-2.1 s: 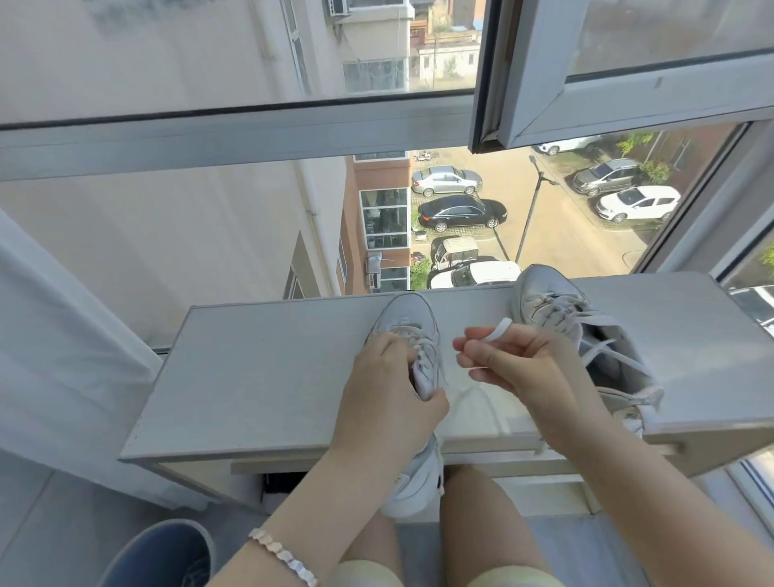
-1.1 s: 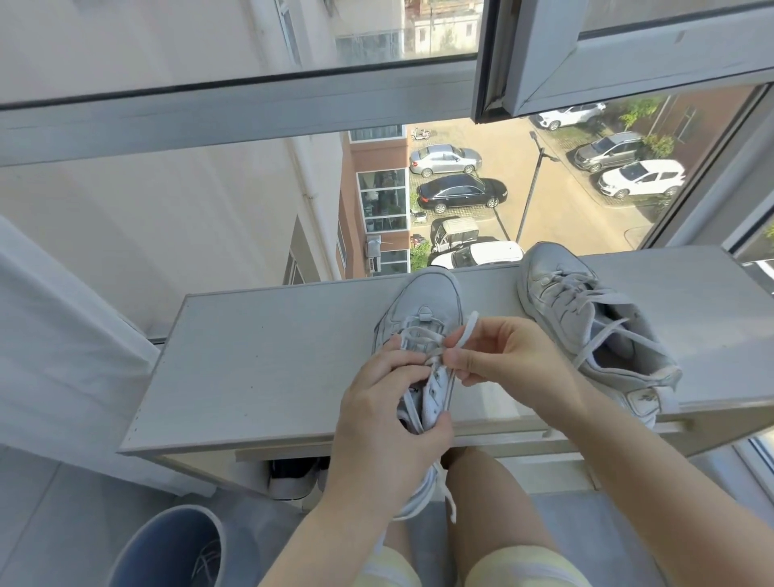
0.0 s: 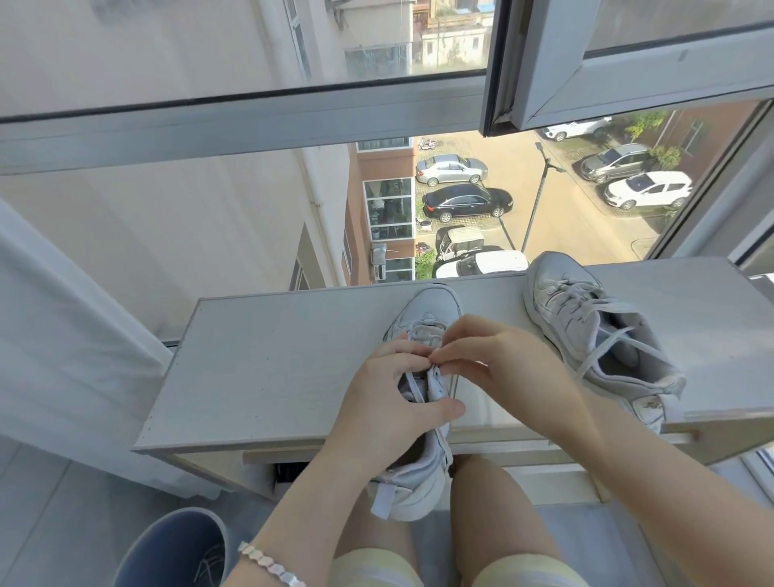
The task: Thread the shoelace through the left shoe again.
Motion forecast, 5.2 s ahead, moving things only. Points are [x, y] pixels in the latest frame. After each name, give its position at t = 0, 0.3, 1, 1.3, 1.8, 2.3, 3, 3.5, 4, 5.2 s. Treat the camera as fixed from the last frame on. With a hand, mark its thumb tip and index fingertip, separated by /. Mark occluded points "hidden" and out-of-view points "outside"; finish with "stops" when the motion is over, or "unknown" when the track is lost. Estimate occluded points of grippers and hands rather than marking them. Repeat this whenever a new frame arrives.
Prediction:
white sneaker: [421, 393] [417, 394] [421, 378] [420, 379] [423, 379] [423, 379] [416, 385] [409, 385] [441, 387] [431, 389]
white shoelace: [432, 361] [427, 360] [472, 348] [434, 335] [452, 340] [467, 335] [414, 325] [363, 316] [403, 349] [404, 357]
left hand: [461, 401]/[447, 355] [455, 389]/[451, 357] [456, 357]/[439, 328] [458, 358]/[438, 326] [464, 358]/[442, 326] [470, 360]/[439, 330] [367, 358]/[382, 382] [326, 333]/[330, 316] [405, 357]/[405, 352] [429, 368]/[430, 367]
right hand: [437, 365]/[427, 362] [443, 344]/[429, 348] [512, 341]/[498, 354] [431, 334]/[435, 341] [458, 337]/[463, 339] [474, 321]/[484, 366] [476, 239]/[454, 244] [408, 347]/[402, 316] [472, 346]/[437, 341] [442, 384]/[443, 384]

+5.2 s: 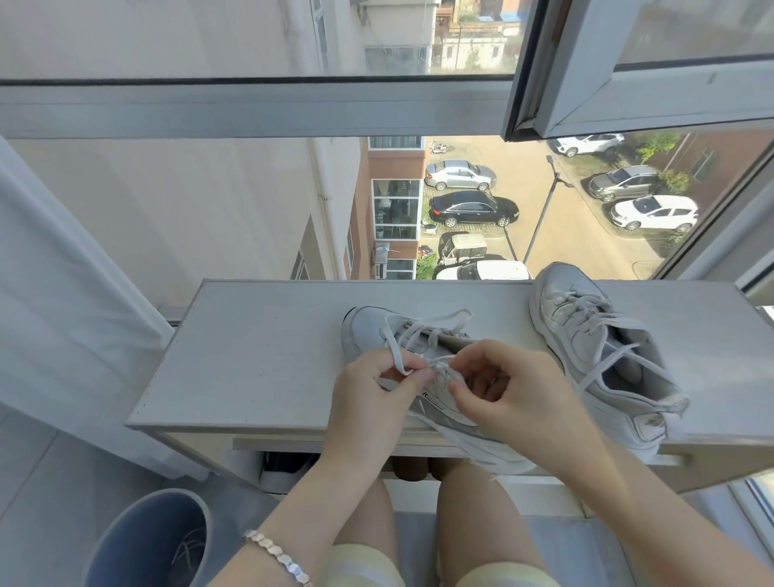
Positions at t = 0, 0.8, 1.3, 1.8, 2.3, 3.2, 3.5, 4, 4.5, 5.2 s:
white sneaker: [435, 387] [434, 388] [437, 389] [436, 388] [439, 368] [424, 363] [422, 366] [413, 371] [422, 379] [422, 379]
white shoelace: [409, 353] [410, 354] [424, 345] [427, 354] [460, 346] [417, 335] [426, 361] [420, 334] [498, 281] [463, 349]
left hand: [433, 367]/[435, 365] [428, 376]/[432, 372] [419, 360]/[434, 362] [450, 372]/[454, 357] [443, 353]/[424, 318] [422, 353]/[412, 311] [419, 356]/[417, 315] [403, 363]/[413, 314] [441, 330]/[458, 313] [455, 307]/[483, 318]
right hand: [446, 383]/[448, 383] [449, 380]/[433, 376] [450, 377]/[433, 374] [447, 364]/[439, 365] [553, 278]/[542, 304] [426, 350]/[421, 354] [434, 357]/[432, 385] [417, 374]/[436, 372] [556, 257]/[542, 269] [464, 342]/[447, 341]

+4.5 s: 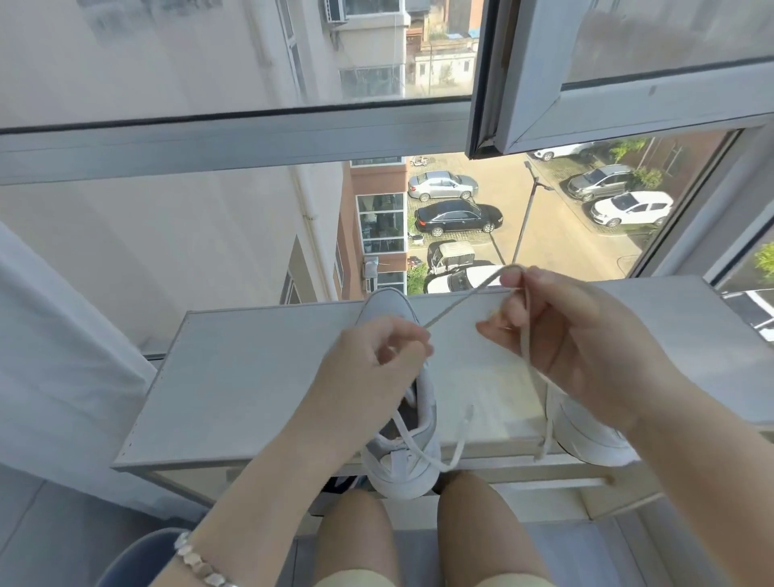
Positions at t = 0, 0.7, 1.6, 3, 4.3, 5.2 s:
white sneaker: [402, 399] [402, 399] [400, 360] [402, 382] stops
white shoelace: [466, 297] [439, 365] [477, 363] [428, 365] [419, 357] [412, 355]
left hand: [416, 347]/[432, 330] [428, 324]/[456, 332] [406, 375]/[404, 363] [405, 396]/[399, 365] [401, 393]/[397, 371] [403, 393]/[400, 376]
right hand: [518, 270]/[504, 283] [439, 357]/[423, 358] [471, 353]/[468, 348] [406, 367]/[411, 362] [395, 364]/[404, 361] [415, 373]/[409, 369]

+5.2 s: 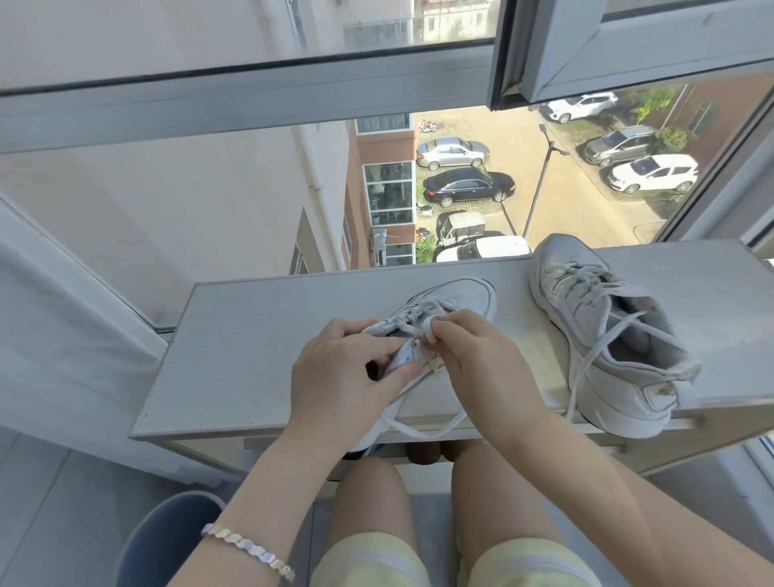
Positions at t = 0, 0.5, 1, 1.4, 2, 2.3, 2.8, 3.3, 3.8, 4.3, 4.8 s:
white shoelace: [429, 326] [404, 327] [431, 325] [437, 335] [446, 321] [439, 316] [425, 320] [430, 323] [429, 327] [433, 327] [439, 330]
left hand: [421, 365]/[417, 348] [419, 366]/[417, 348] [421, 366]/[419, 345] [422, 366]/[418, 346] [421, 366]/[418, 341] [422, 368]/[420, 342] [420, 364]/[418, 343] [415, 364]/[422, 341] [412, 358]/[420, 332] stops
right hand: [433, 344]/[426, 340] [410, 324]/[398, 339] [429, 344]/[427, 344] [449, 354]/[447, 352] [434, 339]/[430, 348] [431, 336]/[426, 346] [432, 330]/[423, 339] [428, 338]/[427, 351] [442, 341]/[429, 350] [433, 346]/[435, 360] [422, 355]/[411, 345]

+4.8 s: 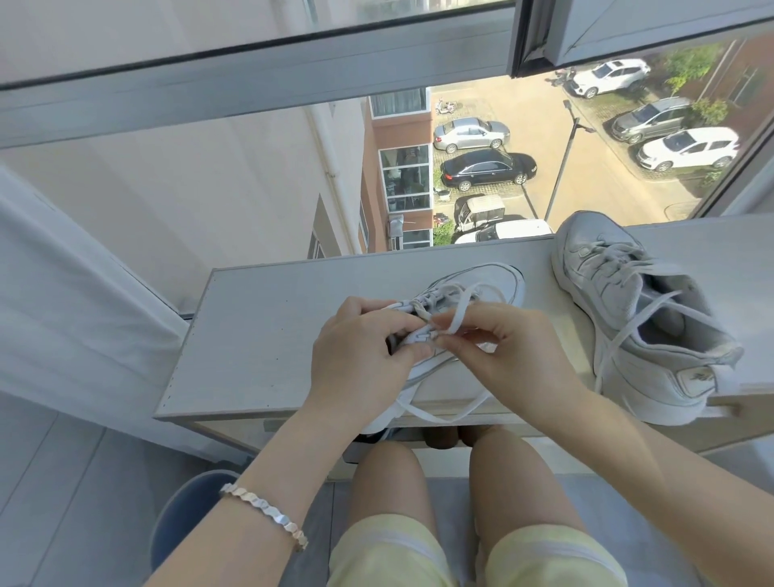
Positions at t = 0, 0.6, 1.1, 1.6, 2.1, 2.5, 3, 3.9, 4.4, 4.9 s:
white sneaker: [431, 343] [422, 341] [416, 315] [414, 317] [402, 314] [402, 314] [404, 324] [429, 337] [430, 337] [436, 335]
white shoelace: [455, 312] [427, 297] [460, 302] [437, 287] [476, 231] [454, 268] [368, 271] [397, 310] [400, 310] [415, 307]
left hand: [435, 339]/[434, 316] [423, 337]/[439, 319] [427, 304]/[430, 301] [448, 302]/[449, 306] [517, 302]/[537, 310] [474, 305]/[493, 329] [313, 261]/[324, 242] [419, 319]/[415, 319] [423, 325]/[420, 326] [431, 315]/[435, 313]
right hand: [437, 338]/[425, 327] [429, 306]/[423, 309] [535, 301]/[536, 322] [448, 281]/[464, 312] [497, 220]/[476, 232] [443, 188]/[424, 193] [357, 307]/[406, 307] [426, 323]/[434, 343] [431, 327]/[424, 338] [463, 319]/[434, 347]

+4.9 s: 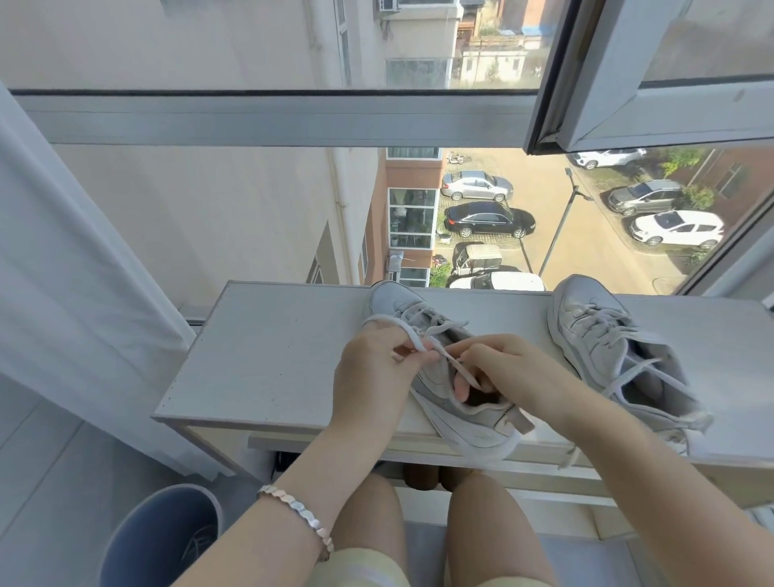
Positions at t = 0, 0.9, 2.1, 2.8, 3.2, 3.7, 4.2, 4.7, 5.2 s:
white sneaker: [443, 369] [463, 368] [459, 367] [447, 362] [447, 362] [448, 363] [445, 368] [450, 376] [449, 378]
white shoelace: [423, 341] [468, 333] [452, 343] [521, 286] [526, 346] [493, 333] [476, 353] [476, 356] [466, 358]
left hand: [437, 351]/[441, 349] [448, 333]/[444, 334] [452, 372]/[447, 338] [486, 338]/[506, 344] [519, 361]/[536, 371] [494, 351]/[462, 342] [463, 361]/[457, 363] [465, 376]/[464, 372] [457, 371]/[464, 370]
right hand: [466, 358]/[436, 381] [546, 305]/[537, 317] [444, 375]/[477, 395] [556, 277]/[532, 288] [535, 309]/[495, 329] [557, 316]/[534, 320] [485, 358]/[486, 358] [470, 354]/[472, 352] [457, 362]/[466, 373]

